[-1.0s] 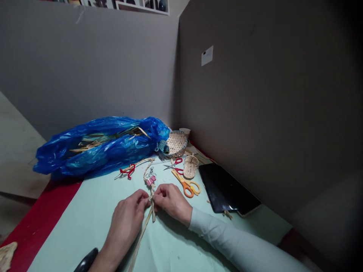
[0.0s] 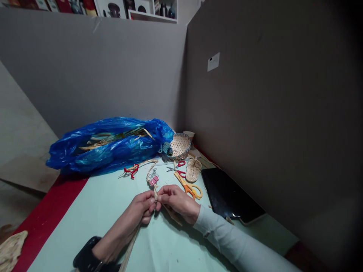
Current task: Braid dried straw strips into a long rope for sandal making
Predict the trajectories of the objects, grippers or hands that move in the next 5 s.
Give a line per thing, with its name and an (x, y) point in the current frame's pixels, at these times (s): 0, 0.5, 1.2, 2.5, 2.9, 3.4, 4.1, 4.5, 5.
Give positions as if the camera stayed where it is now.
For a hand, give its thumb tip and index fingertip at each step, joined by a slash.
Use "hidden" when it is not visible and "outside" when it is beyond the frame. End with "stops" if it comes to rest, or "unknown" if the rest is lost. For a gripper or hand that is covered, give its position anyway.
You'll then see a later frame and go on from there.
left hand: (162, 198)/(159, 203) (160, 197)/(156, 205) (158, 198)/(158, 199) (157, 202)/(154, 205) (160, 202)/(152, 197) (154, 195)/(152, 195) (161, 198)/(155, 206) (160, 200)/(156, 207) (156, 203)/(155, 205)
right hand: (158, 198)/(157, 202) (162, 200)/(160, 204) (153, 205)/(156, 206) (159, 198)/(160, 211) (157, 197)/(159, 208) (157, 199)/(154, 204) (160, 201)/(160, 195) (162, 202)/(161, 207) (155, 197)/(158, 200)

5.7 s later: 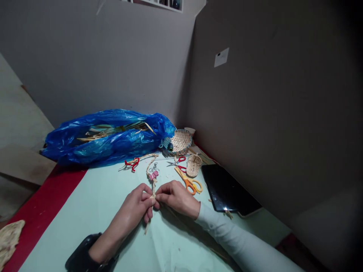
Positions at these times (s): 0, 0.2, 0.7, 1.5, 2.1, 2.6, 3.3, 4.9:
left hand: (158, 197)/(153, 198) (159, 200)/(155, 204) (156, 195)/(158, 203) (159, 205)/(160, 205) (159, 192)/(159, 196) (161, 196)/(158, 199) (161, 195)/(160, 202) unknown
right hand: (158, 197)/(156, 204) (158, 198)/(157, 204) (158, 195)/(156, 202) (158, 196)/(157, 200) (160, 196)/(156, 203) (162, 198)/(161, 203) (154, 186)/(156, 189) (145, 131)/(145, 133)

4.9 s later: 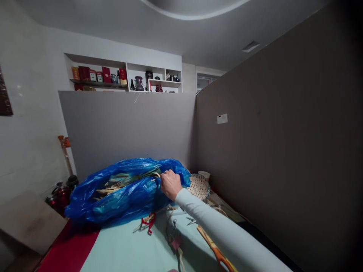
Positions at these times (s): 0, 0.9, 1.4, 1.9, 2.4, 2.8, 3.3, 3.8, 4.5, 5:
braided straw rope: hidden outside (184, 271) (185, 263) (183, 259) (182, 262) (183, 263) (182, 265) (183, 259) (183, 260)
wide dried straw strip: (154, 175) (187, 267) outside outside outside outside outside outside outside outside
right hand: (163, 181)/(163, 182) (220, 235)/(221, 234) outside/(190, 263) outside/(179, 239) outside/(188, 268) outside outside outside outside outside

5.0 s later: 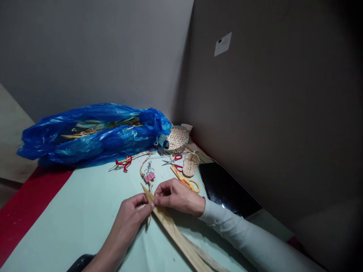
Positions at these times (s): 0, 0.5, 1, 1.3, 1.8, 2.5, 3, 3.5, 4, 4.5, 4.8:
wide dried straw strip: (177, 236) (180, 226) (172, 199) (174, 247) (183, 240) (185, 243) (195, 240) (209, 237) (197, 249) (198, 243) (200, 238)
thin split straw piece: hidden hidden (250, 152) (221, 144) (215, 173) stops
left hand: (156, 204)/(155, 205) (155, 206)/(156, 206) (157, 204)/(155, 207) (158, 203)/(155, 206) (156, 199)/(152, 208) (154, 195)/(149, 196) (153, 195)/(151, 196) (153, 197)/(150, 197) (153, 195)/(151, 196) (154, 196)/(150, 199) (154, 196)/(150, 201)
right hand: (155, 203)/(156, 203) (154, 200)/(157, 197) (264, 113)/(249, 119) (213, 133)/(211, 133) (147, 208)/(150, 203) (154, 206)/(158, 212) (153, 205)/(156, 203) (167, 209)/(167, 209) (160, 206)/(161, 210) (154, 200)/(155, 211) (155, 200)/(155, 207)

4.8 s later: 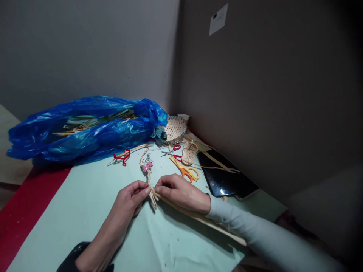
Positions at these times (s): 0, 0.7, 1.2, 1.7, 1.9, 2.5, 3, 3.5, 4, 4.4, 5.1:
wide dried straw strip: (201, 219) (192, 218) (188, 211) (192, 219) (192, 217) hidden hidden (205, 228) (195, 230) (193, 225) (202, 226)
left hand: (155, 185)/(151, 191) (153, 186)/(150, 191) (153, 186)/(150, 192) (155, 187)/(151, 195) (156, 188)/(151, 195) (158, 189)/(153, 193) (155, 187)/(152, 189) (154, 192)/(151, 194) (147, 194)/(147, 202) (156, 215)/(165, 203) (161, 187)/(160, 189)
right hand: (157, 189)/(157, 196) (150, 191)/(161, 198) (155, 187)/(158, 190) (151, 196)/(156, 194) (158, 186)/(157, 193) (157, 197)/(156, 203) (152, 195)/(153, 190) (152, 189)/(155, 202) (156, 192)/(165, 202) (153, 190)/(156, 201) (159, 192)/(156, 202)

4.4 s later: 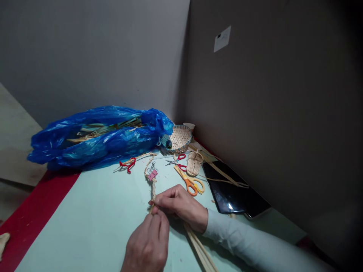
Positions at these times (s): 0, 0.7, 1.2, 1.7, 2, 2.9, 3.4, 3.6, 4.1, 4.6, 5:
wide dried straw strip: (197, 245) (206, 246) (214, 246) (221, 246) (162, 210) hidden hidden hidden hidden hidden (149, 253)
left hand: (158, 228)/(168, 217) (164, 199)/(163, 201) (163, 199)/(161, 206) (160, 201)/(155, 202) (158, 201)/(155, 198) (158, 202)/(156, 195) (159, 202)/(156, 207) (158, 204)/(153, 213) (157, 206)/(157, 210) (159, 202)/(154, 208) (158, 206)/(155, 205)
right hand: (156, 201)/(158, 214) (162, 204)/(158, 215) (168, 207)/(166, 213) (164, 202)/(161, 206) (166, 202)/(164, 204) (158, 204)/(158, 206) (158, 201)/(160, 204) (158, 201)/(159, 203) (160, 218)/(157, 216) (155, 235)/(152, 218) (146, 206)/(152, 212)

